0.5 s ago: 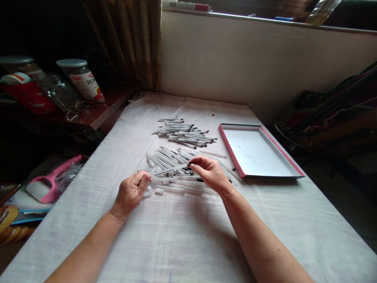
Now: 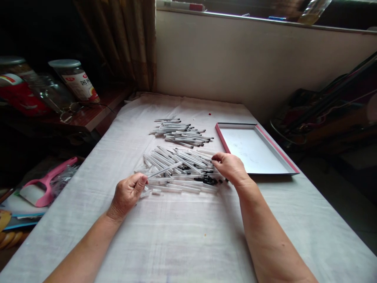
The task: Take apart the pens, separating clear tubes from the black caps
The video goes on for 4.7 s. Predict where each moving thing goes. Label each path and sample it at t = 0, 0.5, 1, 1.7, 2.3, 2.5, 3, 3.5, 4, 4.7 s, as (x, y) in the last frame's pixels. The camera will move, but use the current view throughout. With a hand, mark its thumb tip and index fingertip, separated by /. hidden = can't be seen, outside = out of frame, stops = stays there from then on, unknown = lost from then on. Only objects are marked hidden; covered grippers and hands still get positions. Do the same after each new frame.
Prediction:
clear pen tube: (164, 171) (165, 172) (166, 174) (154, 167) (164, 177) (191, 153) (189, 155) hidden hidden hidden
clear pen tube: hidden hidden hidden hidden hidden hidden hidden hidden (183, 140) (184, 171)
left hand: (146, 177)/(146, 186) (147, 179)/(148, 188) (147, 179)/(146, 188) (136, 174)/(137, 180) (149, 180)/(147, 189) (133, 170)/(131, 186) (135, 166)/(137, 160) (139, 169)/(141, 164) (136, 167)/(139, 164) (162, 182)/(161, 166)
right hand: (214, 162)/(211, 161) (192, 165)/(187, 163) (190, 168)/(189, 171) (203, 165)/(206, 170) (179, 171)/(184, 181) (202, 157)/(199, 161) (200, 161)/(199, 164) (199, 151)/(197, 152) (194, 146)/(193, 146) (210, 168)/(209, 169)

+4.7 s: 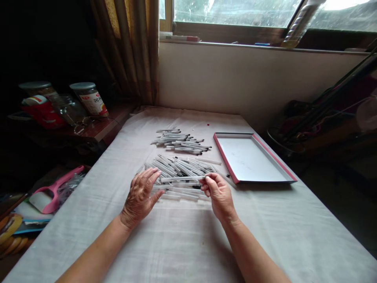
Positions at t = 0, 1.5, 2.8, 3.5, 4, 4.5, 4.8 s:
clear pen tube: (183, 178) (186, 179) (184, 180) (183, 175) (189, 178) (177, 175) (172, 171)
left hand: (162, 188)/(161, 173) (169, 179)/(170, 182) (171, 183)/(170, 181) (170, 178)/(169, 189) (174, 183)/(172, 189) (164, 177)/(162, 179) (160, 175)/(158, 176)
right hand: (206, 175)/(206, 176) (207, 175)/(205, 177) (207, 175)/(205, 176) (217, 173)/(215, 172) (210, 174)/(206, 170) (222, 168)/(221, 171) (216, 171)/(215, 172)

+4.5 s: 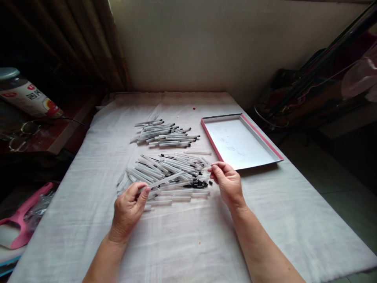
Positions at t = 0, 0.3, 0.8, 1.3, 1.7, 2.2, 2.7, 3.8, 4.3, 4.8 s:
clear pen tube: (163, 181) (157, 176) (176, 187) (188, 176) (184, 165) hidden hidden hidden hidden hidden
clear pen tube: hidden hidden hidden hidden hidden (170, 147) (173, 145) (166, 185) (166, 185) (163, 186)
left hand: (148, 188)/(147, 188) (143, 186)/(141, 186) (160, 195)/(161, 192) (141, 189)/(140, 206) (141, 184)/(140, 179) (140, 184)/(142, 178) (120, 179)/(124, 176) (151, 195)/(152, 193) (148, 192)/(150, 189) (149, 192)/(148, 185)
right hand: (212, 165)/(211, 166) (206, 168)/(205, 167) (195, 177)/(198, 191) (204, 175)/(204, 179) (201, 168)/(199, 168) (200, 169)/(197, 168) (190, 144)/(188, 142) (184, 175)/(182, 173) (185, 176)/(184, 175) (184, 175)/(184, 178)

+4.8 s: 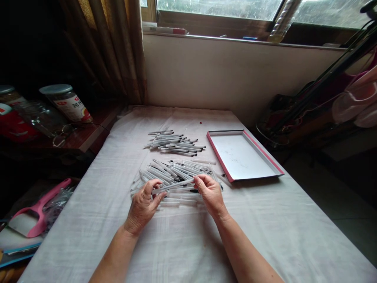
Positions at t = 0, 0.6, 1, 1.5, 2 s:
clear pen tube: (175, 186) (174, 182) (176, 183) (178, 185) (155, 175)
left hand: (162, 190)/(161, 185) (159, 188)/(159, 196) (161, 189)/(161, 196) (163, 191)/(163, 197) (143, 182)/(144, 185)
right hand: (194, 177)/(193, 181) (199, 176)/(196, 175) (205, 178)/(202, 175) (196, 180)/(192, 180) (215, 171)/(212, 172)

